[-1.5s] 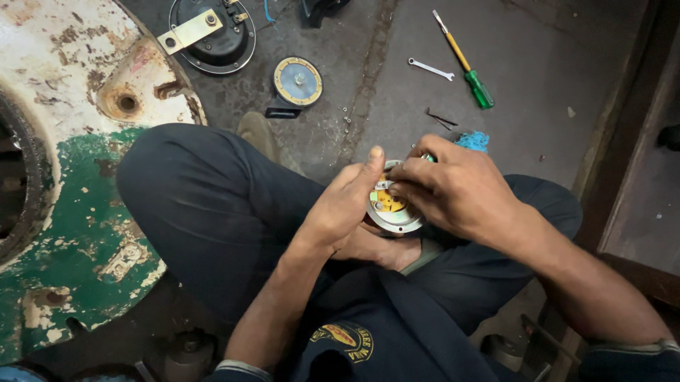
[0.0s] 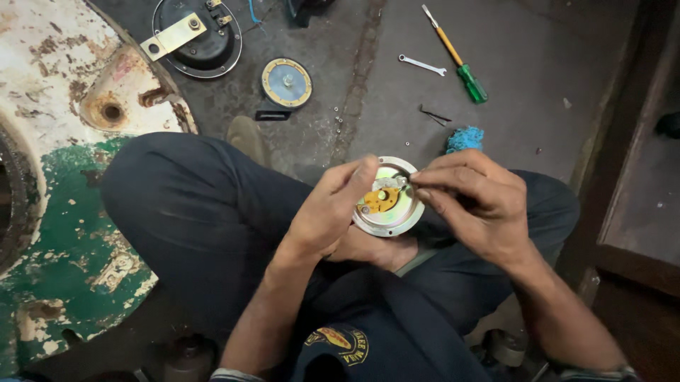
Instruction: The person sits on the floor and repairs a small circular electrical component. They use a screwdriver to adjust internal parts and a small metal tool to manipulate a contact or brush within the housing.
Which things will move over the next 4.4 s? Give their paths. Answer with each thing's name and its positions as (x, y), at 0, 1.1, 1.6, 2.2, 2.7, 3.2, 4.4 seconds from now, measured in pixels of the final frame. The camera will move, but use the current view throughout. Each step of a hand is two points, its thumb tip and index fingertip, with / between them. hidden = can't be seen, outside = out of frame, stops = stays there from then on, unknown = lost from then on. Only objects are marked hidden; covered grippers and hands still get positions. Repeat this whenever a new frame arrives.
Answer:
round metal horn housing with yellow insert: (387, 197) (386, 203) (393, 201) (382, 187) (374, 184) (377, 186) (363, 177)
small green tester screwdriver: hidden (449, 196) (441, 195) (429, 203) (411, 208) (413, 205) hidden
left hand: (375, 166)/(401, 177) (398, 198)/(404, 176) (403, 198)/(384, 160) (395, 187)/(373, 172) (387, 180)/(368, 167) (388, 178)/(367, 167) (372, 167)/(355, 157)
right hand: (424, 194)/(421, 175) (415, 195)/(416, 170) (410, 191)/(399, 169) (405, 190)/(404, 182) (395, 193)/(394, 184) (397, 193)/(395, 185) (403, 143)/(413, 141)

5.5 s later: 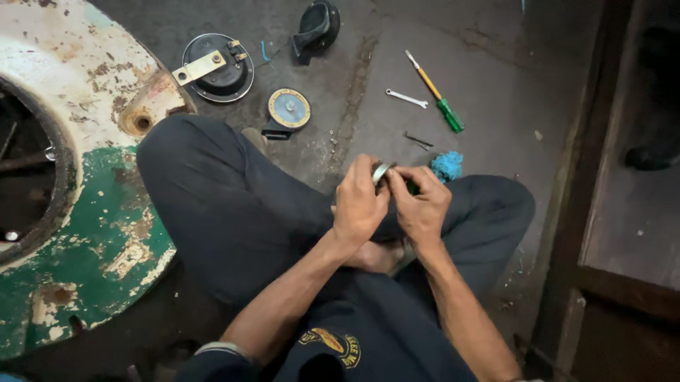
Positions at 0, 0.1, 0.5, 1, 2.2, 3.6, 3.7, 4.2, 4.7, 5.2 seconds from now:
round metal horn housing with yellow insert: (380, 174) (385, 176) (390, 179) (387, 182) (389, 187) (389, 192) (390, 193) (390, 191) (390, 192) (394, 199)
small green tester screwdriver: (410, 187) (415, 191) (417, 196) (420, 203) (418, 204) (428, 205) (429, 205) (428, 213) (428, 221) (427, 228)
left hand: (387, 177)/(377, 162) (389, 181)/(379, 165) (392, 186)/(384, 168) (392, 187)/(385, 172) (393, 189)/(385, 171) (396, 190)/(382, 175) (395, 192)/(382, 177) (398, 197)/(387, 181) (395, 199)/(389, 177) (400, 206)/(393, 183)
right hand: (393, 173)/(397, 169) (395, 175)/(398, 172) (399, 182)/(404, 179) (403, 186)/(408, 179) (402, 185)/(407, 180) (409, 188)/(406, 185) (409, 188)/(407, 184) (406, 189)/(411, 183) (405, 185)/(412, 184) (434, 179)/(426, 184)

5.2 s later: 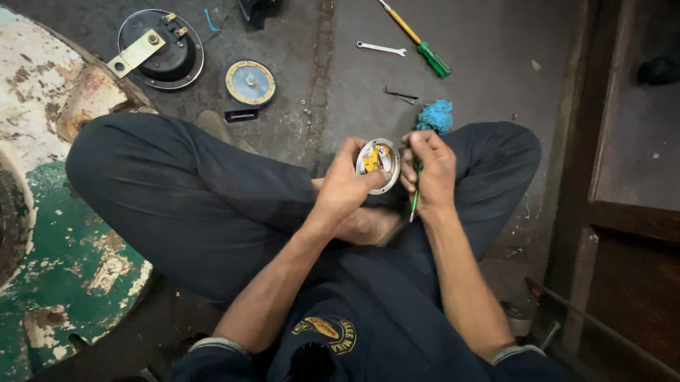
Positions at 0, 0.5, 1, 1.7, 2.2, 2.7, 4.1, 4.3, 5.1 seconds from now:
round metal horn housing with yellow insert: (377, 166) (380, 164) (378, 164) (378, 164) (378, 164) (374, 174) (376, 181) stops
small green tester screwdriver: (415, 191) (424, 194) (427, 193) (427, 196) (425, 195) (426, 201) (430, 212) stops
left hand: (385, 172)/(374, 149) (381, 166)/(377, 146) (383, 166)/(377, 145) (382, 165)/(376, 145) (384, 164)/(375, 140) (383, 177)/(374, 147) (379, 191)/(373, 159) (385, 193)/(374, 160) (389, 189)/(371, 162)
right hand: (416, 137)/(407, 144) (413, 148)/(406, 148) (410, 156)/(407, 148) (411, 160)/(408, 150) (401, 180)/(401, 163) (391, 194)/(401, 171) (393, 199)/(406, 178) (395, 197)/(408, 177) (400, 195)/(406, 178)

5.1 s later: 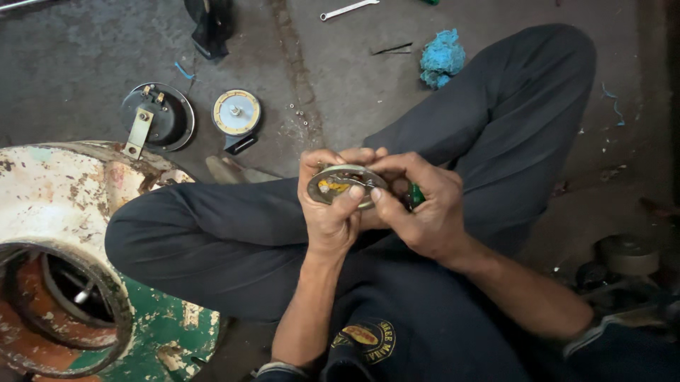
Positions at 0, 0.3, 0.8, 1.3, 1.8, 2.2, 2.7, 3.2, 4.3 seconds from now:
round metal horn housing with yellow insert: (346, 187) (348, 185) (344, 188) (345, 181) (356, 175) (355, 181) (342, 170) (362, 175) (366, 172)
small green tester screwdriver: (415, 196) (418, 196) (420, 218) (421, 213) (424, 215) (422, 217) (428, 205) (408, 148) (392, 134)
left hand: (362, 188)/(338, 163) (364, 185)/(339, 161) (359, 187)/(333, 157) (358, 182)/(346, 177) (387, 203)/(355, 168) (384, 197)/(357, 173) (351, 172)/(347, 163) (349, 161)/(359, 157) (354, 157)/(367, 153)
right hand: (379, 188)/(378, 169) (383, 187)/(377, 169) (398, 180)/(369, 169) (385, 182)/(374, 178) (388, 171)/(380, 176) (389, 173)/(382, 179) (411, 152)/(381, 150) (404, 140)/(415, 104) (382, 129)/(392, 93)

